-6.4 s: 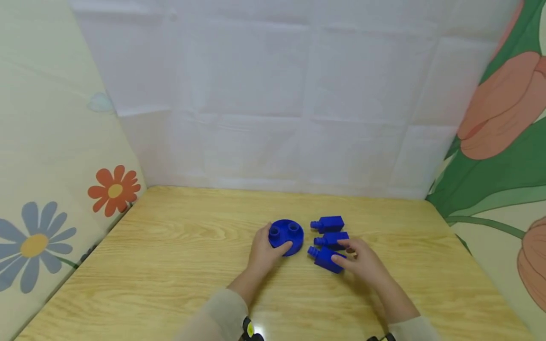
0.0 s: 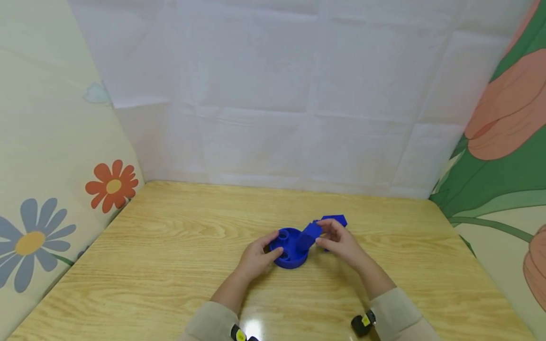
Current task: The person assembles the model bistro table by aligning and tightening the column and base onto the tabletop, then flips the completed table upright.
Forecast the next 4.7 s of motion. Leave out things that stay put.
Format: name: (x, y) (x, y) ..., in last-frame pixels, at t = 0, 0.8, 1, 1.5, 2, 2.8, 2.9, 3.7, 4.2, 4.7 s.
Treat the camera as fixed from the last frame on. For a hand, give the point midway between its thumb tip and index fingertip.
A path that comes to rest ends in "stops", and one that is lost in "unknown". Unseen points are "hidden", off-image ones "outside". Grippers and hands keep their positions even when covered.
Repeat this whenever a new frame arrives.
right hand: (299, 230) (293, 230) (297, 230) (288, 231) (280, 226) (276, 222) (276, 222) (284, 220) (289, 222) (293, 226)

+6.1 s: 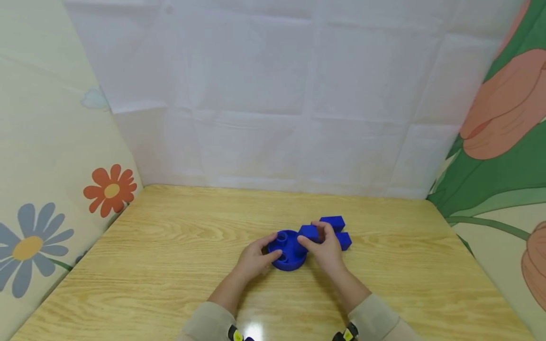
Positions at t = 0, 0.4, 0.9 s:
left hand: (262, 240) (260, 238) (256, 231)
right hand: (288, 228) (288, 231) (287, 240)

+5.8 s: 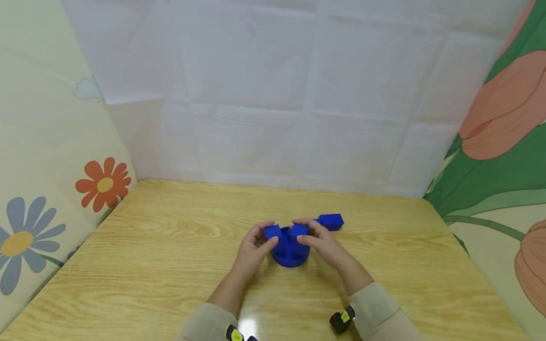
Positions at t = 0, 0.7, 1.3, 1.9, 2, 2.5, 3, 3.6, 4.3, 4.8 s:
right hand: (277, 227) (285, 225) (290, 227) (295, 230) (295, 231) (296, 237) (289, 241) (291, 241) (278, 234) (279, 231)

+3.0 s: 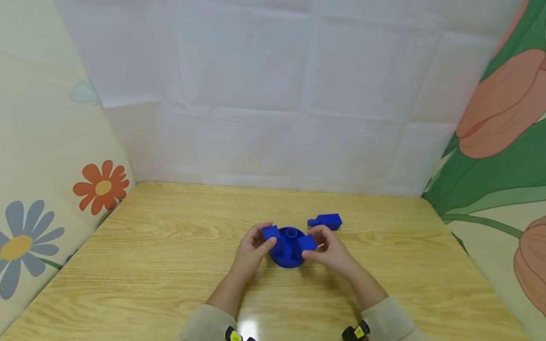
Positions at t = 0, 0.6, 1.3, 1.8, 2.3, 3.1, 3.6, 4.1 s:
blue square leg with threaded tip: (305, 245) (302, 246) (296, 243) (293, 242) (296, 238) (300, 238) (303, 238) (306, 239)
right hand: (288, 242) (290, 241) (276, 235) (278, 232) (275, 230) (287, 228) (284, 229) (290, 233)

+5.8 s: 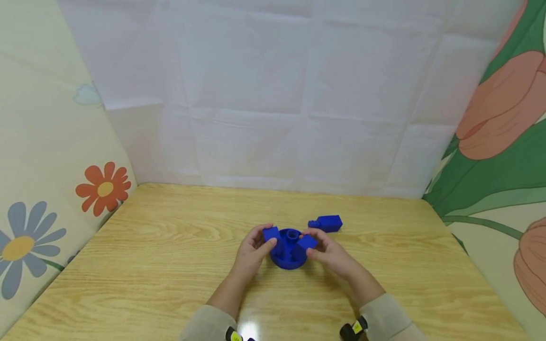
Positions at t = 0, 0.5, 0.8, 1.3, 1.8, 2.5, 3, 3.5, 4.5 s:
blue square leg with threaded tip: (273, 238) (273, 235) (272, 230) (273, 228) (272, 224) (274, 221) (279, 219) (290, 223) (295, 221)
blue square leg with threaded tip: (305, 245) (302, 246) (296, 245) (290, 245) (290, 244) (286, 244) (278, 243) stops
blue square leg with threaded tip: (328, 224) (328, 224) (328, 224) (328, 224) (328, 224) (328, 225) (329, 227) (323, 232) (302, 239)
left hand: (257, 231) (254, 225) (251, 219) (245, 218) (272, 238) (273, 239) (264, 238) stops
right hand: (286, 239) (284, 239) (281, 239) (297, 230) (317, 218) (311, 223) (313, 226) (308, 224) (279, 231)

